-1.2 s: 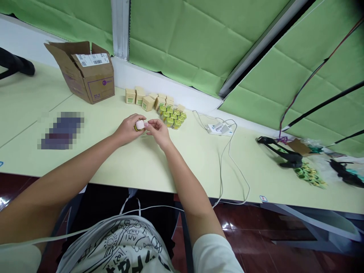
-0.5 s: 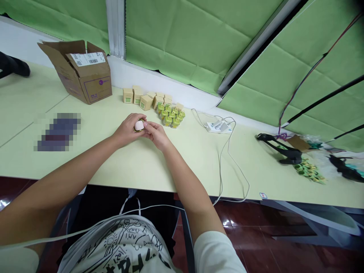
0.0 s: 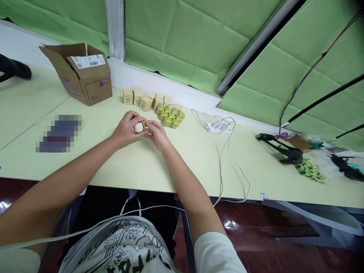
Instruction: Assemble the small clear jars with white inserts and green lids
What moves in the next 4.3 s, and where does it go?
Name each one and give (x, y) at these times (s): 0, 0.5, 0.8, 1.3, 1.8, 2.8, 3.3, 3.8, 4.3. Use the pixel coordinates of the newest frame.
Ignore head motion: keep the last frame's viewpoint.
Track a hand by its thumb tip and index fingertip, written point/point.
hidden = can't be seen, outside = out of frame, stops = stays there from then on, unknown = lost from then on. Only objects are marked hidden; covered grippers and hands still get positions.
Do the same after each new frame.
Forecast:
green lid with white insert: (139, 127) (142, 126) (155, 123) (144, 126) (142, 130) (159, 130) (170, 126) stops
small clear jar: hidden (137, 130) (137, 126) (139, 130) (140, 133) (159, 133) (170, 129) stops
left hand: (147, 130)/(145, 121) (149, 133)/(147, 118) (142, 133)/(139, 113) (141, 138)/(146, 121) (142, 139)/(147, 122) (142, 136)/(145, 121) (143, 136)/(145, 122) (143, 135)/(145, 123) (140, 130)/(129, 131)
right hand: (144, 121)/(145, 124) (146, 121)/(146, 123) (160, 118)/(159, 121) (146, 121)/(146, 124) (143, 126)/(142, 128) (161, 125)/(159, 127) (175, 125)/(170, 124) (190, 117)/(185, 114) (145, 133)/(147, 138)

